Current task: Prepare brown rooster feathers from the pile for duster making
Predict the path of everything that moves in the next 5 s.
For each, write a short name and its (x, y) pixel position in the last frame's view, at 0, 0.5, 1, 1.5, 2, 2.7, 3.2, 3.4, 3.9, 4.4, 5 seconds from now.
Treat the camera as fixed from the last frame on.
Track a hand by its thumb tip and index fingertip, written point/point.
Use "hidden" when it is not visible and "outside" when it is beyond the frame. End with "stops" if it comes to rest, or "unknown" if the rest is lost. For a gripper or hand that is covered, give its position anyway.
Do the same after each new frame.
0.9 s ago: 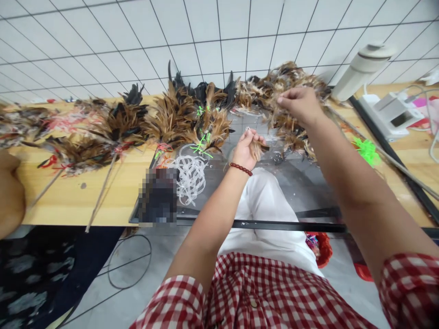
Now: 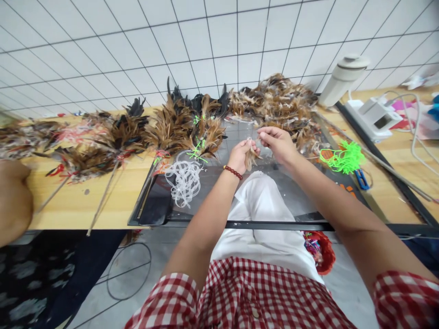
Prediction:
left hand: (253, 140)/(253, 144) (253, 141)/(254, 145) (255, 141)/(255, 145) (262, 142)/(260, 148) (262, 144)/(263, 150) (262, 140)/(262, 148) (263, 144)/(264, 150) (259, 143)/(261, 148) unknown
right hand: (257, 135)/(259, 133) (265, 131)/(268, 135) (265, 143)/(267, 146) (255, 142)/(262, 145) (259, 141)/(255, 143) (263, 141)/(254, 134) (258, 134)/(262, 139) (264, 122)/(265, 121) (248, 144)/(257, 150) (250, 149)/(258, 155) (256, 142)/(261, 144)

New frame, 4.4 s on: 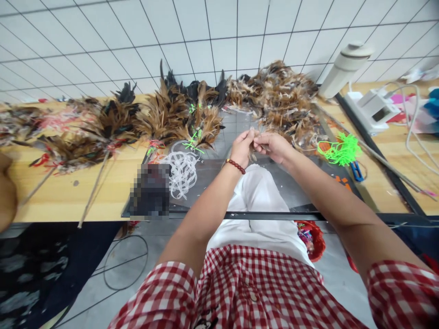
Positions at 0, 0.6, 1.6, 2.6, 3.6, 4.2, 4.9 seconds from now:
left hand: (257, 124)/(258, 135) (261, 129)/(258, 142) (254, 129)/(255, 137) (246, 129)/(247, 133) (264, 132)/(261, 141) (246, 122)/(248, 132) (259, 130)/(260, 134)
right hand: (247, 140)/(255, 146) (254, 133)/(259, 135) (279, 111)/(277, 108) (266, 140)/(266, 144) (266, 135)/(264, 138) (264, 143)/(259, 141) (254, 136)/(260, 142)

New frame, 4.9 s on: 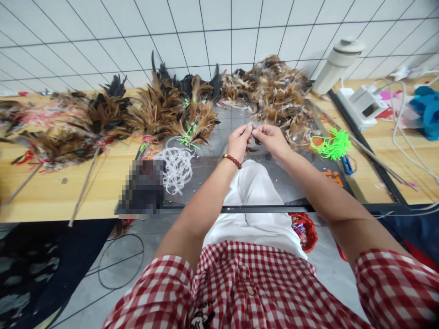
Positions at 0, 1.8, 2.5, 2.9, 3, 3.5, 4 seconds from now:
dark brown feather: hidden hidden (262, 117) (253, 128) (258, 118) (253, 141) hidden
left hand: (254, 124)/(255, 129) (250, 125)/(252, 135) (242, 124)/(245, 131) (241, 127)/(245, 132) (242, 127)/(246, 132) (250, 123)/(251, 130) (247, 119)/(249, 130)
right hand: (249, 130)/(255, 137) (251, 99)/(254, 96) (267, 116)/(266, 115) (259, 124)/(256, 126) (262, 118)/(258, 117) (257, 139)/(251, 141) (254, 142)/(250, 141)

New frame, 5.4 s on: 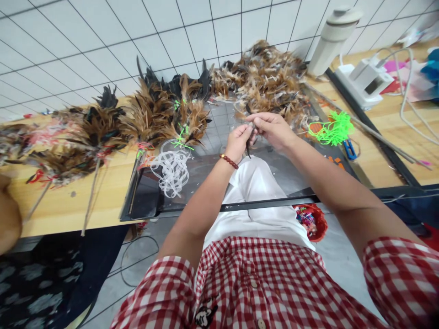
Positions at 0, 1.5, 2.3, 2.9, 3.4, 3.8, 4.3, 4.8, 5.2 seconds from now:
small bunch of brown feathers: (250, 142) (236, 138) (245, 141) (247, 143) (248, 145) (252, 144) (241, 143) (244, 142) (246, 142)
left hand: (258, 120)/(254, 133) (228, 120)/(230, 124) (245, 116)/(244, 126) (251, 118)/(249, 127) (255, 122)/(254, 131) (260, 126)/(258, 134) (237, 121)/(238, 125) (246, 117)/(246, 125) (248, 121)/(249, 127)
right hand: (255, 120)/(247, 121) (251, 106)/(248, 106) (248, 128)/(245, 127) (252, 117)/(253, 124) (251, 121)/(250, 122) (250, 124)/(254, 130) (260, 125)/(259, 124) (268, 116)/(264, 118) (263, 112)/(265, 110)

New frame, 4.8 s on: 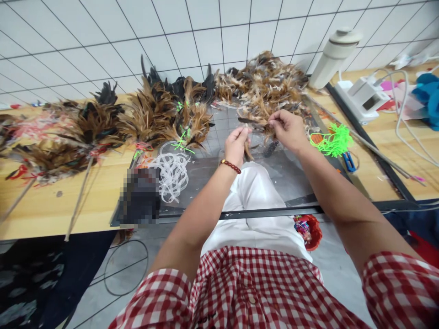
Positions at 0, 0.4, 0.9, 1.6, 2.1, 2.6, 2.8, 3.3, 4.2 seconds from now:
small bunch of brown feathers: (247, 148) (248, 149) (252, 152) (256, 152) (253, 154) (253, 155) (257, 147) (248, 152) (246, 151)
left hand: (250, 123)/(250, 131) (252, 128)/(252, 134) (258, 132)/(259, 137) (266, 128)/(260, 136) (266, 129)/(259, 140) (270, 130)/(264, 143) (261, 125)/(264, 134) (250, 125)/(251, 135) (246, 124)/(248, 133)
right hand: (271, 124)/(267, 126) (267, 120)/(268, 118) (260, 119)/(263, 124) (257, 128)/(262, 131) (261, 129)/(256, 129) (260, 128)/(262, 134) (269, 120)/(267, 127) (264, 130)/(261, 131) (273, 126)/(271, 126)

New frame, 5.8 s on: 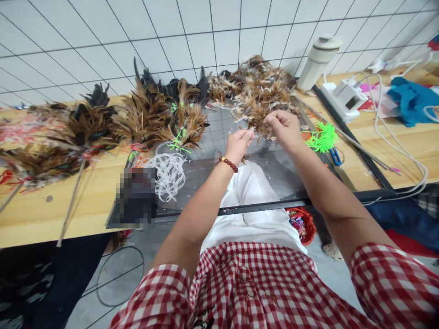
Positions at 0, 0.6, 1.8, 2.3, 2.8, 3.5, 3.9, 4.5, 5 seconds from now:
small bunch of brown feathers: (245, 149) (244, 152) (238, 145) (238, 148) (238, 146) (239, 143) (239, 145) (235, 145) (234, 147)
blue-handled snips: (335, 156) (335, 155) (251, 134) (252, 134) (281, 142) (326, 154) stops
left hand: (252, 132)/(253, 140) (251, 130)/(250, 139) (241, 129)/(245, 134) (245, 134)/(248, 137) (243, 131)/(247, 135) (242, 124)/(244, 132) (245, 127)/(244, 136) (235, 125)/(237, 132) (225, 127)/(228, 130)
right hand: (261, 120)/(263, 128) (328, 158)/(340, 158) (251, 131)/(246, 139) (254, 132)/(249, 143) unknown

